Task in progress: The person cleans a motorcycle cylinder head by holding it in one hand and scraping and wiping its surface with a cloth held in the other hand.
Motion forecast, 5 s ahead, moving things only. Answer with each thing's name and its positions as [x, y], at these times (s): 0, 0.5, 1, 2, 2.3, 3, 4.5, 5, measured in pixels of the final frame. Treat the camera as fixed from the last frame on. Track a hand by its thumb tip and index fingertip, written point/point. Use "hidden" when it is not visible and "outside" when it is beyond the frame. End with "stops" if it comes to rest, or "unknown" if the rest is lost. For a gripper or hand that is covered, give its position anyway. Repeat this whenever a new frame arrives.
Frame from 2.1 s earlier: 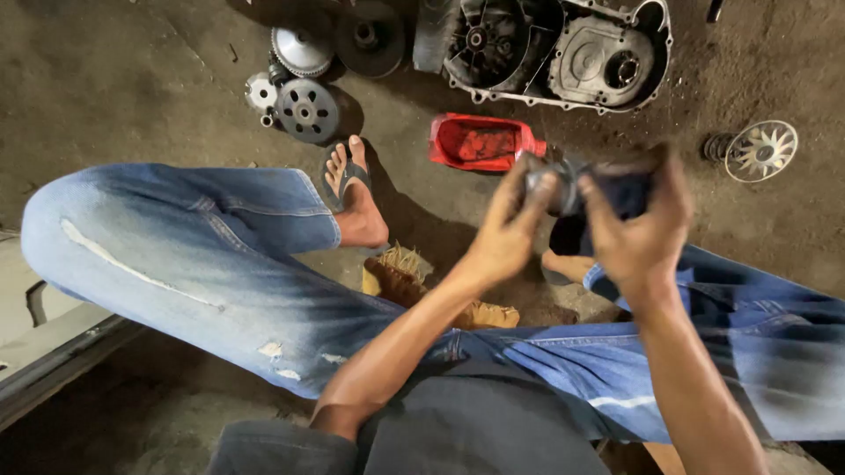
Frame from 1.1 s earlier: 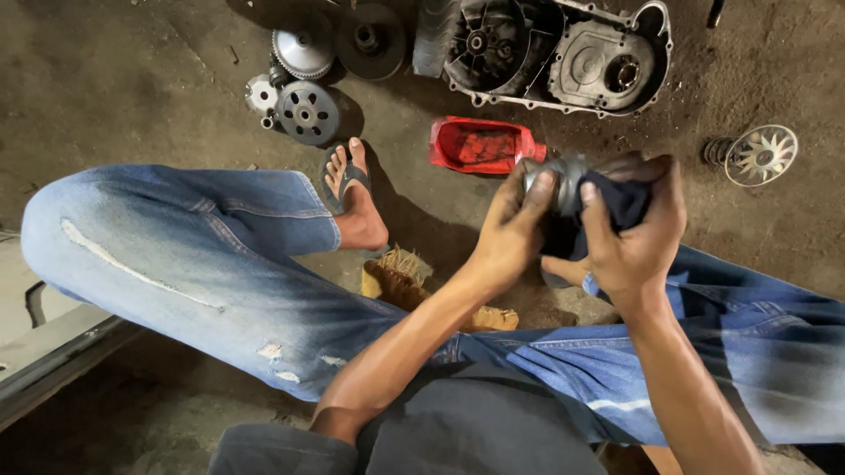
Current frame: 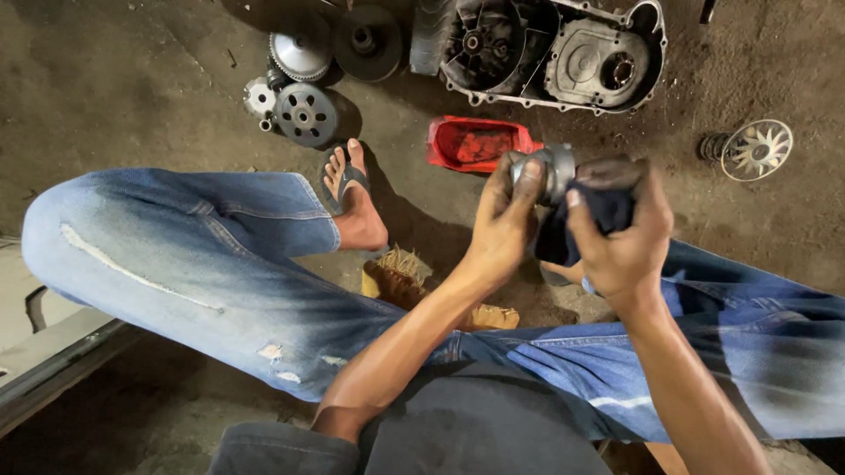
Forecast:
dark navy cloth: [589, 219] [600, 206] [590, 220] [601, 205] [588, 216] [676, 179] [615, 203] [592, 223]
left hand: [532, 165]/[550, 159] [542, 173]/[553, 169] [537, 170]/[549, 171] [537, 170]/[558, 167] [523, 159]/[546, 153] [510, 156]/[545, 151] [548, 177]/[558, 164] [536, 175]/[549, 163]
right hand: [576, 197]/[597, 183] [584, 186]/[608, 180] [577, 193]/[601, 183] [581, 183]/[608, 171] [565, 195]/[591, 181] [657, 155]/[679, 144] [594, 171]/[624, 172] [570, 201]/[602, 197]

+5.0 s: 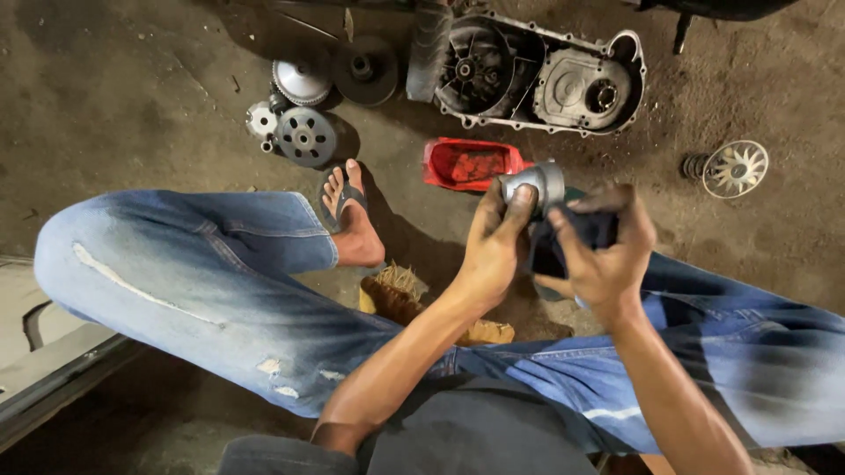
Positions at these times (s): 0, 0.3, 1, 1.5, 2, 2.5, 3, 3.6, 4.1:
right hand: [556, 214]/[587, 210] [571, 198]/[600, 196] [560, 214]/[587, 204] [555, 214]/[583, 199] [555, 207]/[579, 199] [554, 217]/[580, 211] [573, 220]/[595, 194] [565, 209]/[590, 197] [546, 220]/[580, 208]

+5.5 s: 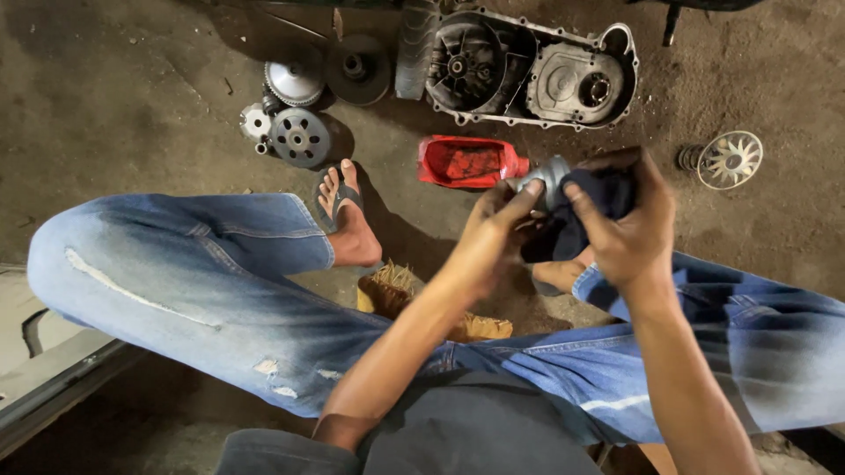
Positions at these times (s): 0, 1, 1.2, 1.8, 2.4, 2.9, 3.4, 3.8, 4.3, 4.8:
dark navy cloth: [588, 206] [615, 220] [582, 221] [588, 220] [635, 204] [595, 208] [597, 211] [608, 203] [605, 203] [596, 209]
left hand: [532, 186]/[540, 187] [508, 174]/[521, 211] [515, 182]/[528, 214] [520, 191]/[538, 200] [509, 178]/[525, 201] [525, 204]/[542, 201] [529, 204]/[547, 196] [543, 210]/[553, 186] [530, 201]/[550, 180] [515, 193]/[548, 191]
right hand: [570, 189]/[588, 168] [592, 201]/[610, 175] [554, 208]/[585, 191] [563, 212]/[593, 196] [627, 190]/[638, 179] [575, 190]/[599, 174] [573, 192]/[599, 176] [587, 179]/[612, 178] [590, 179]/[615, 164] [577, 194]/[583, 167]

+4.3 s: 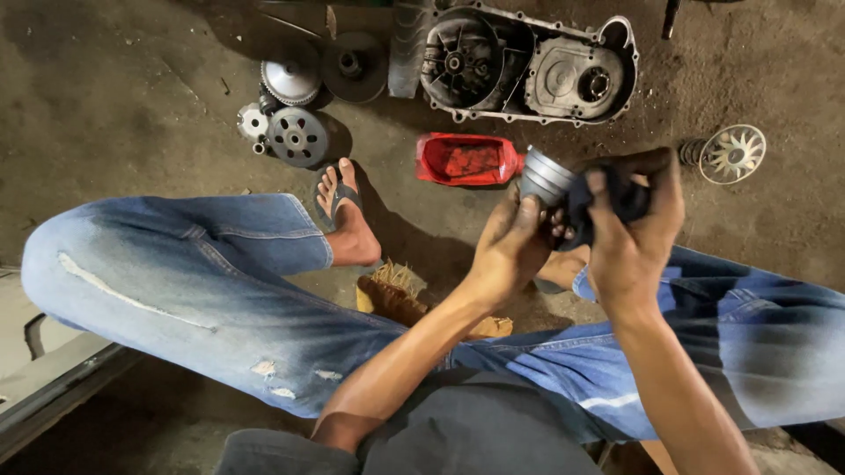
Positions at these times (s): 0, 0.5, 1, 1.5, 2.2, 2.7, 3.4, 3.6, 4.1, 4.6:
small silver metal engine part: [545, 178] [545, 175] [529, 171] [536, 182] [540, 179] [541, 178] [545, 190] stops
dark navy cloth: [607, 202] [599, 208] [619, 209] [594, 225] [601, 220] [596, 217] [598, 231] [614, 226] [600, 228] [604, 224]
left hand: [532, 200]/[552, 178] [516, 192]/[550, 190] [493, 167]/[539, 185] [502, 180]/[543, 201] [501, 173]/[538, 200] [504, 181]/[543, 203] [519, 197]/[544, 169] [510, 199]/[524, 168] [522, 208]/[515, 167] [532, 217]/[519, 160]
right hand: [593, 177]/[618, 162] [579, 192]/[585, 166] [598, 188]/[619, 167] [559, 211]/[586, 194] [564, 209]/[594, 189] [582, 209]/[585, 191] [595, 214]/[615, 180] [590, 228]/[597, 198] [573, 225]/[583, 208] [578, 214]/[595, 202]

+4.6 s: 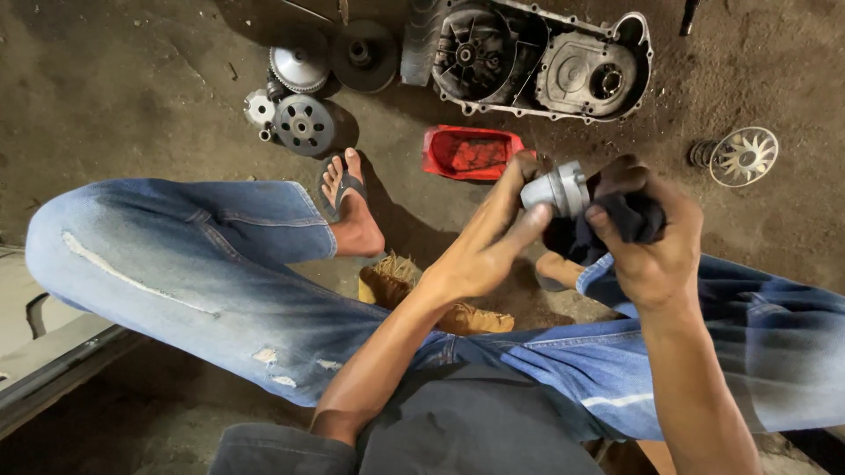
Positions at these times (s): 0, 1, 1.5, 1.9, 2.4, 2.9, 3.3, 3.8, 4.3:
small silver metal engine part: [556, 190] [546, 186] [548, 189] [567, 194] [567, 211] [565, 217] [567, 205] [561, 172] [557, 177]
dark navy cloth: [614, 222] [599, 215] [604, 209] [660, 212] [628, 235] [618, 221] [627, 199] [613, 206] [605, 212]
left hand: [541, 213]/[529, 154] [554, 222]/[547, 188] [559, 230]/[557, 200] [558, 219]/[552, 195] [557, 233]/[548, 210] [556, 232]/[552, 202] [562, 223]/[552, 202] [552, 191]/[559, 191] [554, 199]/[545, 186]
right hand: [587, 210]/[605, 198] [585, 201]/[592, 180] [597, 194]/[589, 195] [655, 182]/[658, 174] [599, 215]/[615, 197] [595, 186]/[609, 176] [606, 174]/[626, 154] [600, 186]/[617, 153] [591, 190]/[614, 172]

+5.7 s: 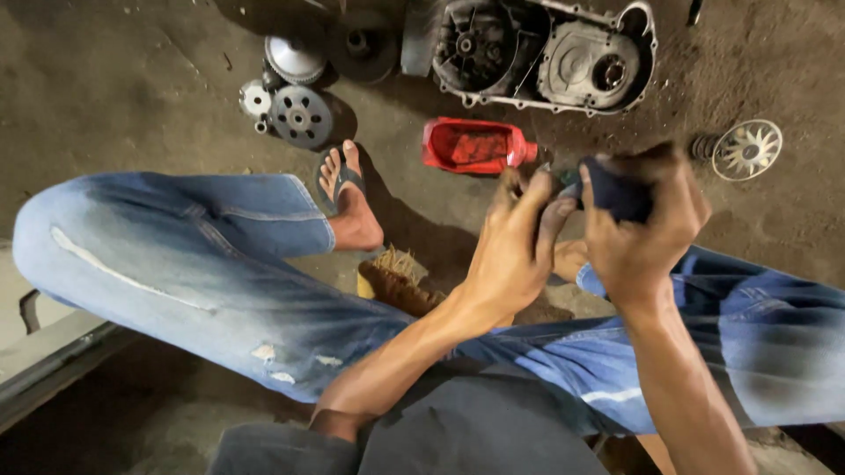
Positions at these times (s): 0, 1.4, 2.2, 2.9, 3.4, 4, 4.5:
small silver metal engine part: [561, 189] [560, 176] [557, 184] [565, 187] [547, 175] [550, 171] [553, 185]
dark navy cloth: [617, 193] [617, 214] [599, 214] [614, 212] [633, 228] [607, 218] [594, 206]
left hand: [564, 205]/[555, 190] [541, 187]/[536, 180] [548, 198]/[547, 188] [558, 207]/[555, 190] [530, 184]/[531, 189] [536, 183]/[531, 193] [549, 195]/[545, 196]
right hand: [587, 171]/[617, 172] [584, 200]/[613, 193] [571, 204]/[606, 194] [585, 199]/[616, 196] [623, 193]/[658, 178] [593, 204]/[599, 193] [586, 195]/[591, 179]

